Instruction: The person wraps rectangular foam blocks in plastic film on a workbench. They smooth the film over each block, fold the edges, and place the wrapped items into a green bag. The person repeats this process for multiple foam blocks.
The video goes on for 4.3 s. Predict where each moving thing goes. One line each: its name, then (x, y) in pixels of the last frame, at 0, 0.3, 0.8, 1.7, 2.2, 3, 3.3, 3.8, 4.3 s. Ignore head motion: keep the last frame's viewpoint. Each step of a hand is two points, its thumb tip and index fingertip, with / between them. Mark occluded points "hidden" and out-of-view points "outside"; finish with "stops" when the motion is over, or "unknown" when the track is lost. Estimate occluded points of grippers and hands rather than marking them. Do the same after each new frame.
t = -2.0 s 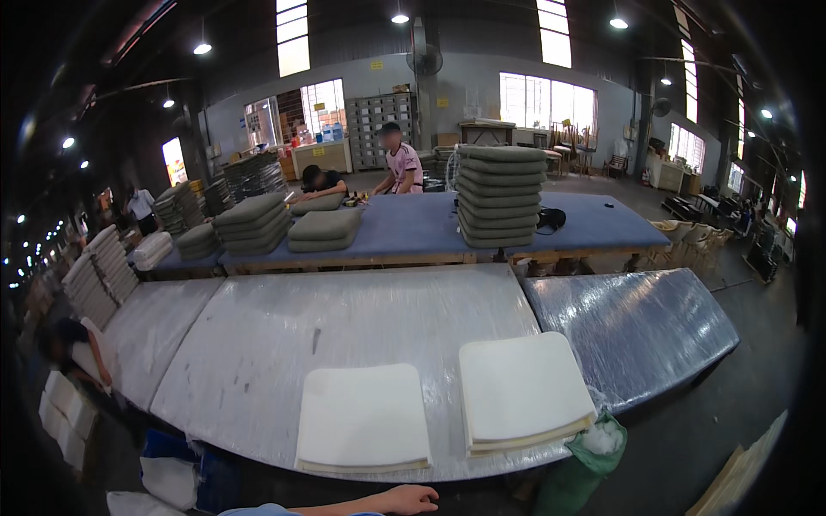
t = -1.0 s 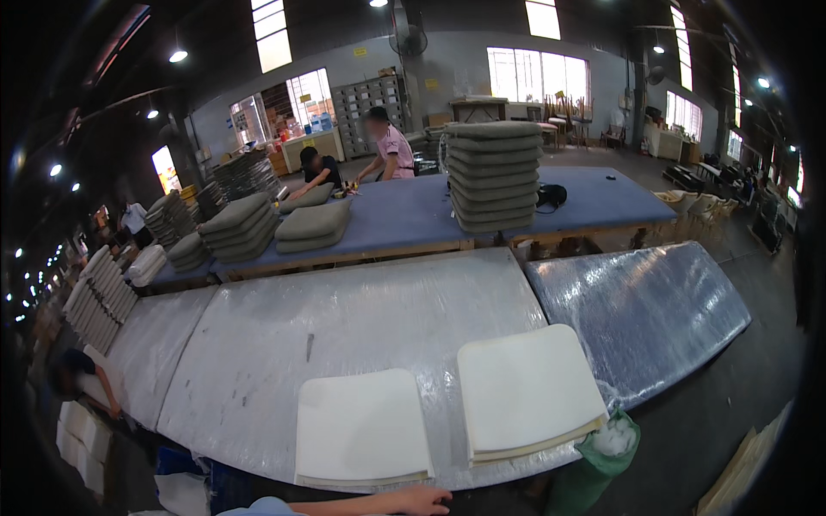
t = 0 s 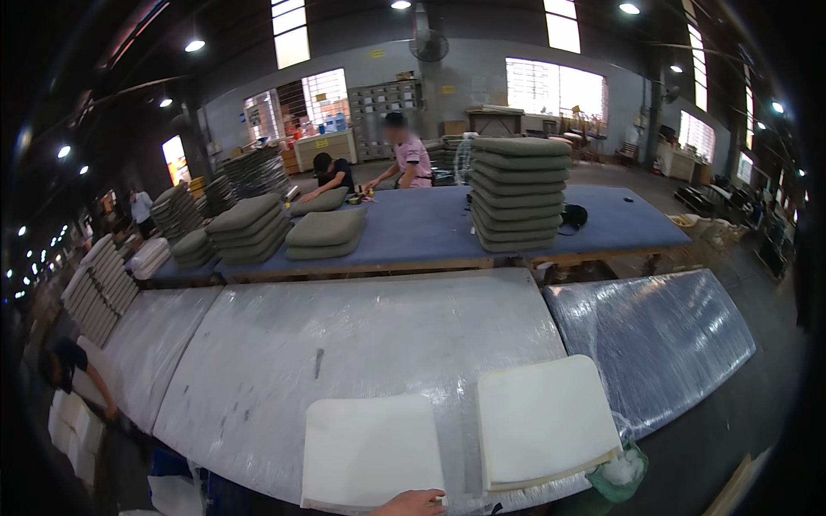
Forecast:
left hand: (445, 510)/(442, 497) (432, 508)/(426, 493) (446, 503)/(447, 487) (364, 427)/(347, 414) (339, 407)/(322, 397) (343, 413)/(329, 399) (375, 427)/(353, 411) (466, 475)/(460, 459) (567, 500)/(559, 487)
right hand: outside outside outside outside outside outside/(560, 515) outside outside (608, 513)/(607, 512)

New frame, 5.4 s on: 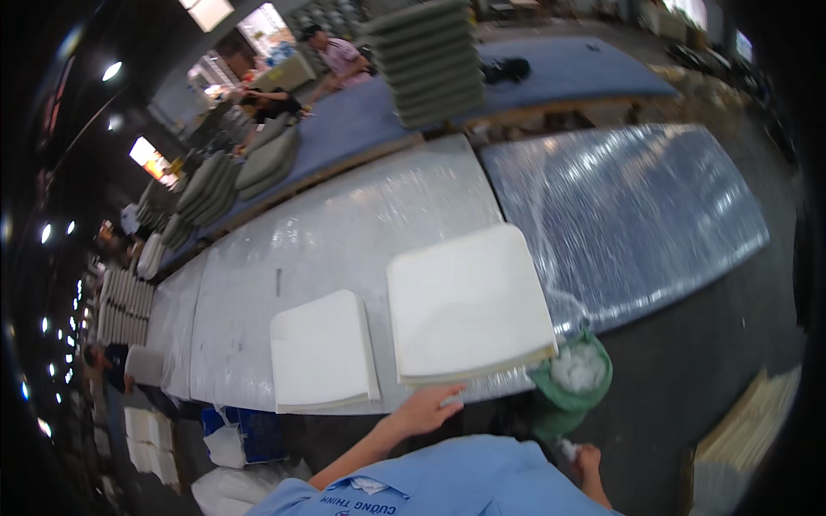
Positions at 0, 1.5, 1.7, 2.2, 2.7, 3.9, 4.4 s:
white fiber stuffing tuft: hidden hidden hidden (597, 358) (618, 350) (547, 318) (501, 328)
right hand: (577, 450)/(577, 447) (575, 363)/(574, 360) (577, 362)/(581, 355) (604, 365)/(602, 366) (623, 355)/(620, 355) (558, 323)/(558, 319) (510, 326)/(508, 324)

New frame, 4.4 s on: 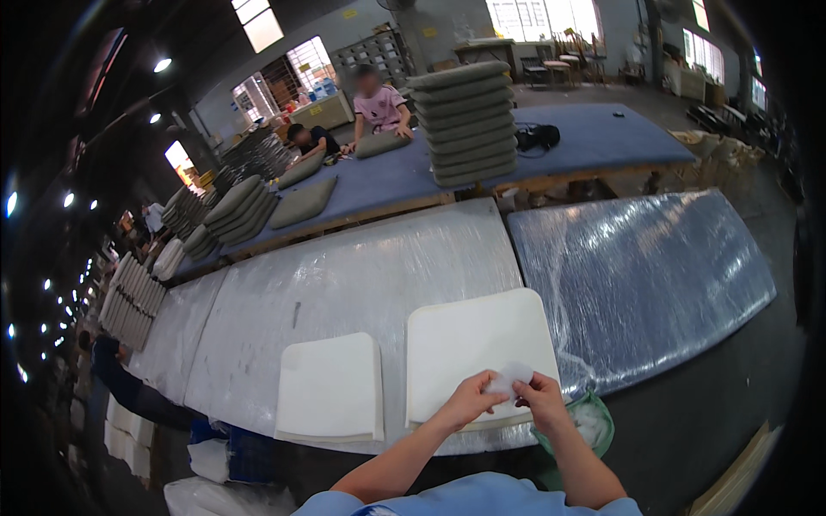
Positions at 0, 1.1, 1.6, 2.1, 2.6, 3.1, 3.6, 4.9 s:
white fiber stuffing tuft: (506, 384) (489, 416) (496, 424) (501, 419) (500, 416) (572, 440) hidden hidden
left hand: (506, 395)/(506, 387) (482, 418)/(486, 420) (490, 428)/(489, 430) (491, 417)/(495, 422) (489, 420)/(491, 421) (471, 451)/(474, 444) (444, 472)/(446, 465) (551, 445)/(555, 458)
right hand: (515, 383)/(513, 381) (499, 418)/(505, 419) (500, 426)/(510, 429) (512, 415)/(511, 412) (515, 411)/(517, 406) (567, 451)/(572, 440) (568, 440)/(565, 434) (571, 462)/(562, 456)

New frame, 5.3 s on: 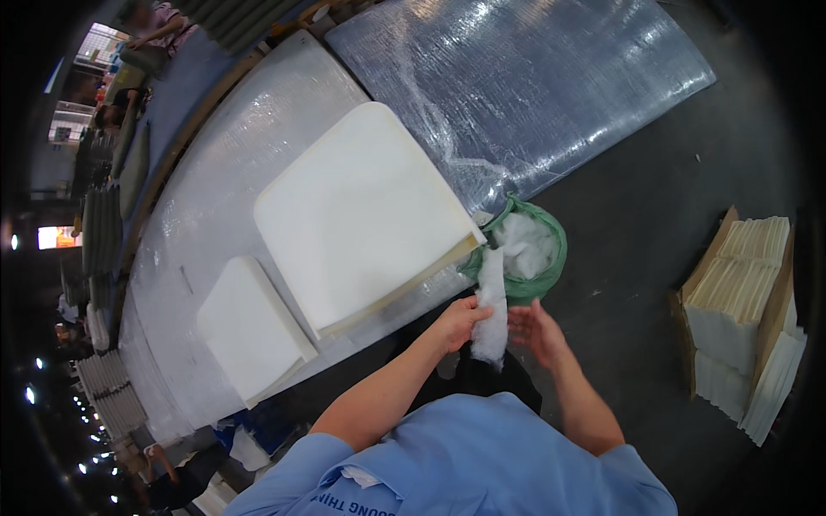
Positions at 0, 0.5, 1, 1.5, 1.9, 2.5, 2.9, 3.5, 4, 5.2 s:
white fiber batting strip: (490, 312) (476, 324) (380, 316) (316, 341) (251, 374) (233, 373) (240, 371) (225, 371) (168, 344) (188, 359)
left hand: (495, 308)/(501, 303) (477, 319)/(482, 318) (355, 309)/(368, 296) (291, 338)/(297, 324) (237, 366)/(225, 341) (227, 358)/(237, 351) (236, 353)/(245, 351) (214, 356)/(223, 355) (158, 348)/(158, 334) (191, 358)/(193, 347)
right hand: (530, 300)/(507, 312) (472, 276)/(472, 278) (538, 220)/(555, 197) (327, 344)/(326, 332) (232, 347)/(239, 346) (214, 348)/(220, 349) (214, 349)/(223, 346) (250, 283)/(256, 286) (248, 348)/(259, 356) (197, 352)/(208, 355)

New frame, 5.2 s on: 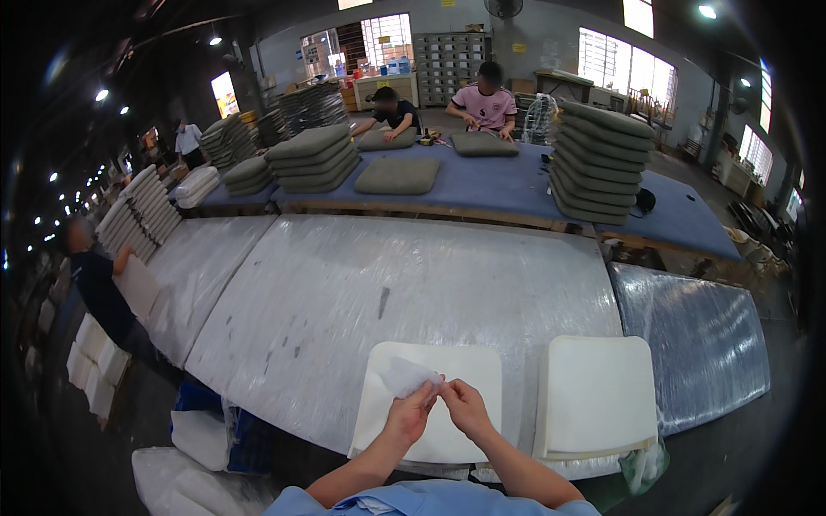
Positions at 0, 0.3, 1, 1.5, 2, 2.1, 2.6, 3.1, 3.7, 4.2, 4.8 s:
white fiber batting strip: (409, 377) (413, 382) (411, 432) (453, 443) (455, 468) (457, 465) (474, 451) (487, 445) (528, 436) (489, 418) (480, 391)
left hand: (426, 383)/(432, 376) (433, 389)/(439, 384) (429, 429)/(430, 427) (470, 446)/(464, 444) (475, 471)/(467, 469) (479, 467)/(470, 464) (495, 455)/(485, 452) (508, 445)/(500, 448) (521, 456)/(510, 452) (477, 407)/(476, 409) (469, 379)/(469, 381)
right hand: (442, 385)/(441, 396) (443, 394)/(439, 404) (658, 459)/(655, 463) (640, 461)/(639, 466) (615, 464)/(614, 461) (621, 464)/(618, 459) (620, 455)/(618, 454) (630, 452)/(629, 451) (530, 447)/(529, 422) (504, 419)/(500, 418) (492, 396)/(492, 397)

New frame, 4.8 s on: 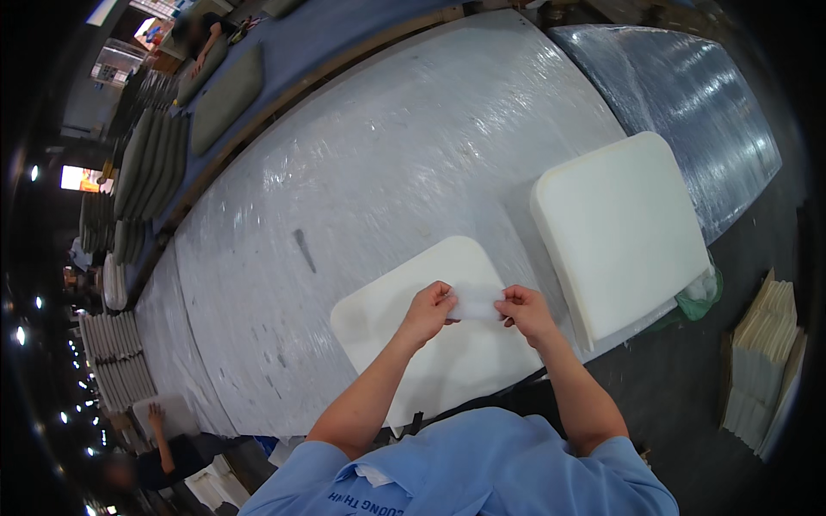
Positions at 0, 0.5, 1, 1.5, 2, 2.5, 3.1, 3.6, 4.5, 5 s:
white fiber batting strip: (478, 303) (467, 251) (467, 249) (469, 242) (475, 247) (466, 244) (473, 245) (469, 238) hidden hidden
left hand: (455, 297)/(457, 297) (462, 267)/(464, 249) (478, 274)/(469, 241) (485, 298)/(472, 266) (492, 293)/(488, 262) (492, 294)/(486, 263) (492, 290)/(485, 261) (475, 336)/(471, 308) (387, 315)/(364, 299) (379, 318)/(355, 304)
right hand: (495, 303)/(497, 301) (477, 259)/(485, 257) (473, 248)/(470, 250) (479, 234)/(476, 227) (474, 198)/(468, 210) (475, 232)/(468, 226) (483, 237)/(482, 228) (474, 234)/(463, 243) (471, 336)/(465, 306) (457, 283)/(458, 245)

